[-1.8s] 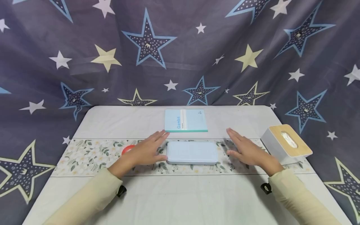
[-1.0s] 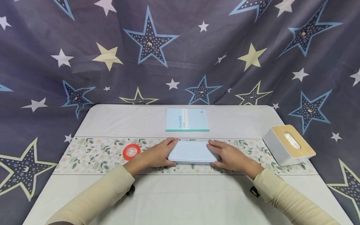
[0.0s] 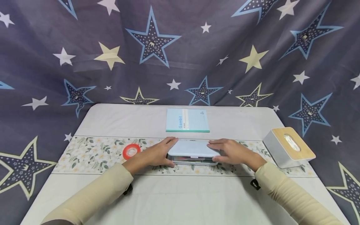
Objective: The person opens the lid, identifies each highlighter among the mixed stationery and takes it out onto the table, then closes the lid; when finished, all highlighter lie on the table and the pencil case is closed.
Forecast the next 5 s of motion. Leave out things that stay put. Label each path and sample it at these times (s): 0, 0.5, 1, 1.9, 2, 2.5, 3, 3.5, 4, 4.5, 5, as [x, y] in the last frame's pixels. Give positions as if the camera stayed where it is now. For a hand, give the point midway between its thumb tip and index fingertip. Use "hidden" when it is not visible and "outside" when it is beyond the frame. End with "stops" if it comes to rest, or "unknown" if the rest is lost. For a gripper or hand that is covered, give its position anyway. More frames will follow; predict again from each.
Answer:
left hand: [174, 151] [171, 147] stops
right hand: [206, 151] [210, 144] [211, 132] [208, 123] [208, 122] [209, 131] [199, 150] [197, 157] [197, 158] [198, 156] [201, 154]

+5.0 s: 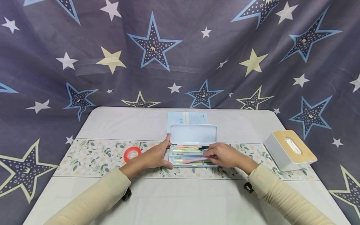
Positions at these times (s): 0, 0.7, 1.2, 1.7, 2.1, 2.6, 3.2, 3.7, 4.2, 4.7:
pink highlighter: [195, 160] [210, 151] [222, 148] [233, 146] [236, 147] stops
right hand: [202, 157] [215, 149] [228, 147] [239, 146] [241, 146] [241, 147] [241, 147] [241, 143] [227, 145] [210, 150]

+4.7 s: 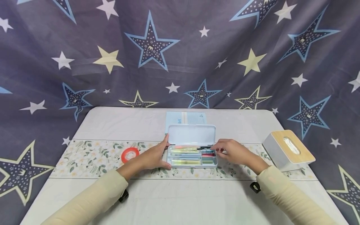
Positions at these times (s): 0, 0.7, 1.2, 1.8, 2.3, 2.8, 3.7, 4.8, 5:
right hand: [209, 151] [194, 158] [192, 161] [190, 161] [189, 161] [193, 163] stops

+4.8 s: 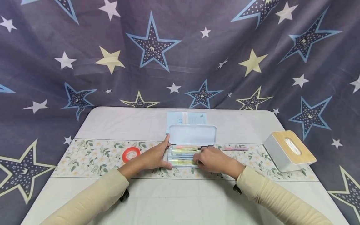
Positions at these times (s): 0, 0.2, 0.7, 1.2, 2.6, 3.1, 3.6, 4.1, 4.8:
yellow highlighter: [186, 161] [186, 161] [187, 161] [192, 160] [230, 150] [234, 151] [236, 152] stops
right hand: [194, 163] [194, 163] [193, 163] [198, 159] [234, 150] [239, 151] [239, 152] [240, 151] [225, 150]

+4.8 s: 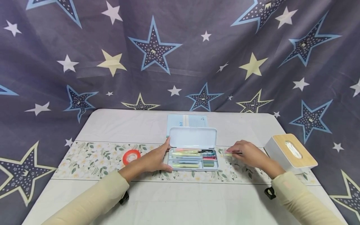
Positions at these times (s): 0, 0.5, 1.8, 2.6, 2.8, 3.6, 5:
yellow highlighter: [186, 166] [186, 166] [186, 166] [186, 166] [186, 166] [188, 164] [206, 153]
right hand: [226, 152] [212, 154] [191, 165] [191, 165] [191, 164] [194, 163] [215, 152]

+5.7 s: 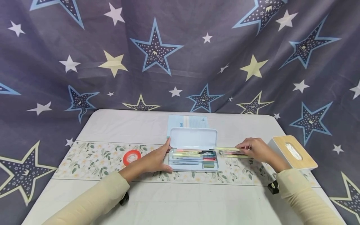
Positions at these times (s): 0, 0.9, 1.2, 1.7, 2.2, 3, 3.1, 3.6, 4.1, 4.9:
right hand: [234, 149] [240, 149] [241, 149] [240, 149] [239, 148] [222, 152] [220, 152] [208, 155] [198, 160] [195, 163]

